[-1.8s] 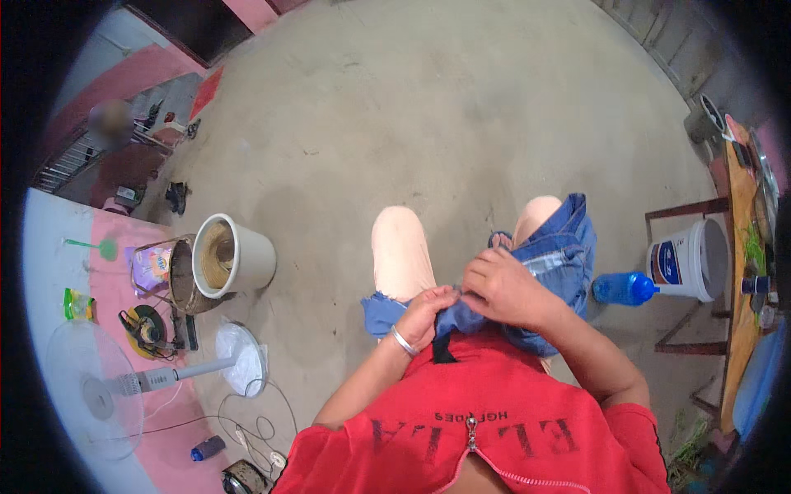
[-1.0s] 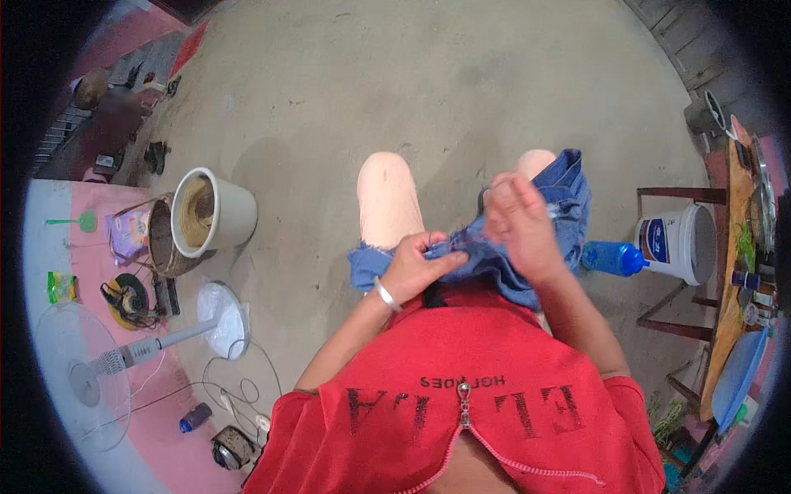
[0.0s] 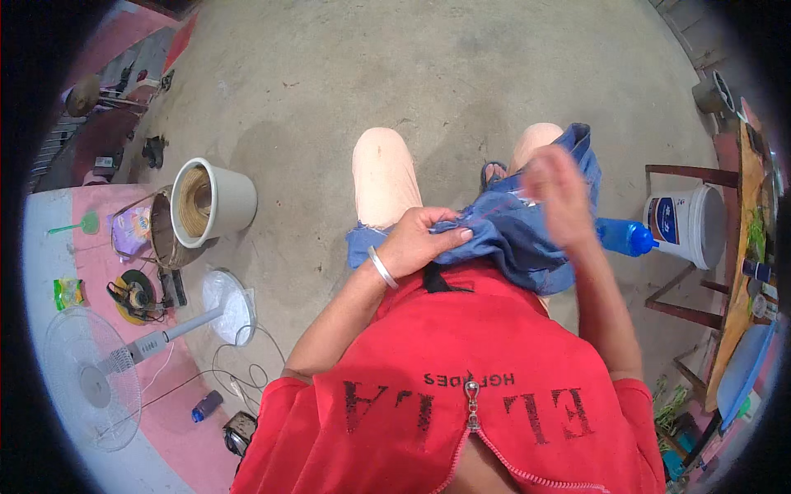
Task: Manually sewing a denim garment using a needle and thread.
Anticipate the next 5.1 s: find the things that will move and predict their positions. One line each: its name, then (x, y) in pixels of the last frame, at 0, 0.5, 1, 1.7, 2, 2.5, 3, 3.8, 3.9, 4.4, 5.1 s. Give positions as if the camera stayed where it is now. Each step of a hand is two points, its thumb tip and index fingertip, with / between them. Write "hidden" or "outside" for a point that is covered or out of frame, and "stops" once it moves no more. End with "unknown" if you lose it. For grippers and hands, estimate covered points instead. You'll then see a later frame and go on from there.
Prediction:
blue denim garment: (507, 222) (504, 213) (513, 219) (525, 216) (524, 217) (523, 216) (518, 215) (513, 219) (513, 219) (513, 219) (506, 216)
sewing needle with thread: hidden hidden hidden (591, 178) (577, 194) (524, 208) (519, 211) (506, 205) (505, 205) (502, 216) (499, 208)
left hand: (469, 234)/(466, 234) (415, 236)/(408, 223) (396, 222)/(391, 205) (501, 230)/(490, 221) (501, 215)/(495, 209) (506, 217)/(503, 211) (506, 218)/(503, 215) (498, 217)/(503, 213) (498, 218)/(503, 213) (495, 221)/(496, 218) (479, 212)/(480, 214)
right hand: (539, 162)/(533, 167) (548, 169)/(547, 168) (552, 190)/(554, 189) (588, 177)/(583, 177) (591, 179)/(588, 172) (542, 218)/(544, 210) (533, 216)/(535, 210) (523, 215)/(520, 213) (522, 217)/(519, 215) (512, 218)/(511, 218) (514, 210)/(508, 209)

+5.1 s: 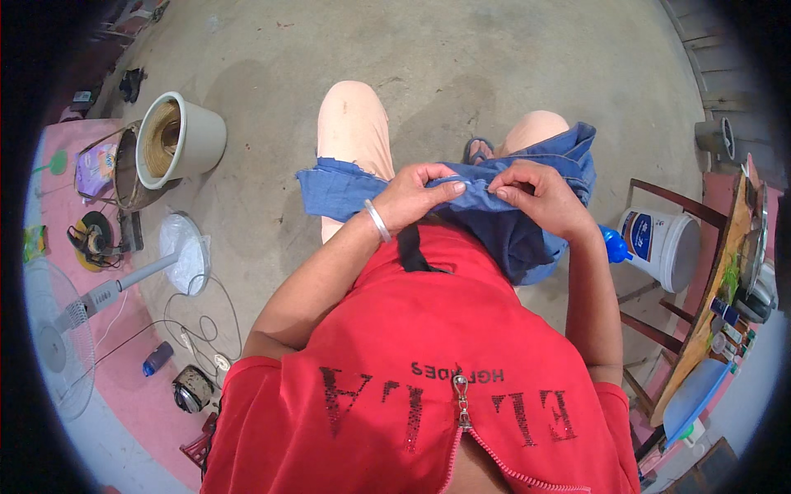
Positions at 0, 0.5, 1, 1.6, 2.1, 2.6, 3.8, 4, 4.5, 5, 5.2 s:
blue denim garment: (492, 198) (490, 202) (487, 203) (486, 202) (485, 208) (485, 204) (482, 202) (484, 204) (481, 205) stops
sewing needle with thread: (486, 188) (487, 187) (483, 192) (482, 188) (472, 191) (476, 193) (474, 182) (477, 188) (467, 190) (472, 184) (465, 185)
right hand: (501, 193)/(496, 191) (501, 192)/(497, 190) (496, 194)/(490, 193) (496, 191)/(492, 189) (487, 190)/(485, 183) (489, 194)/(486, 193) (486, 188)/(486, 180) (491, 189)/(489, 187) (480, 194)/(481, 194) (485, 190)/(485, 185) (480, 185)/(480, 178)

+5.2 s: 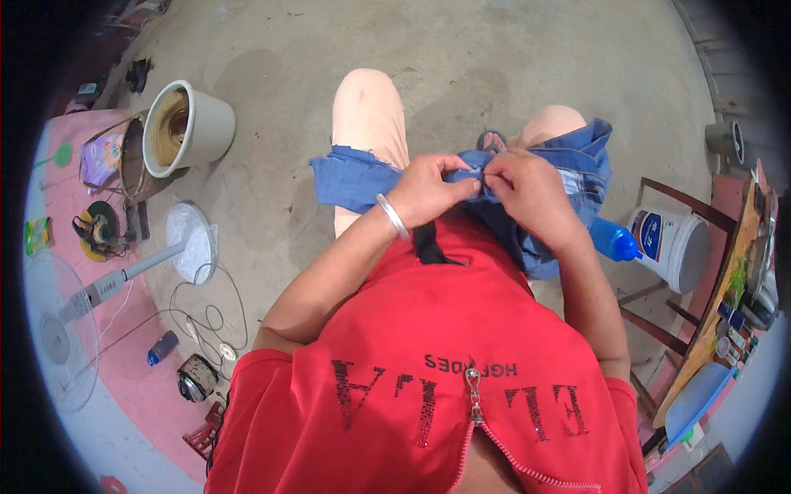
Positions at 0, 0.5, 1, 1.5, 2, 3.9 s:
left hand: (476, 186)/(474, 181) (470, 185)/(471, 182) (467, 179)/(464, 179) (470, 182)/(465, 183) (466, 178)/(464, 177) (451, 180)/(448, 178)
right hand: (497, 178)/(496, 170) (495, 188)/(497, 188) (495, 178)/(498, 178) (486, 178)/(491, 175) (502, 180)/(502, 173) (494, 175)/(491, 173)

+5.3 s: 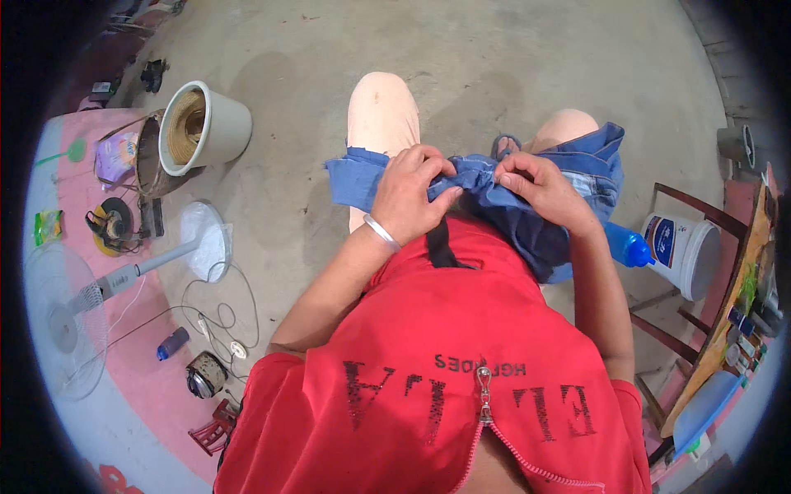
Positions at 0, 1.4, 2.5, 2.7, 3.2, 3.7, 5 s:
left hand: (452, 191)/(446, 175) (464, 173)/(462, 177) (468, 179)/(468, 177) (465, 178)/(470, 179) (466, 180)/(475, 184) (472, 181)/(476, 186) (479, 200)/(478, 193)
right hand: (503, 179)/(501, 180) (506, 182)/(504, 175) (507, 179)/(503, 177) (507, 186)/(502, 181) (503, 190)/(497, 186) (493, 188)/(490, 184) (481, 196)/(481, 187)

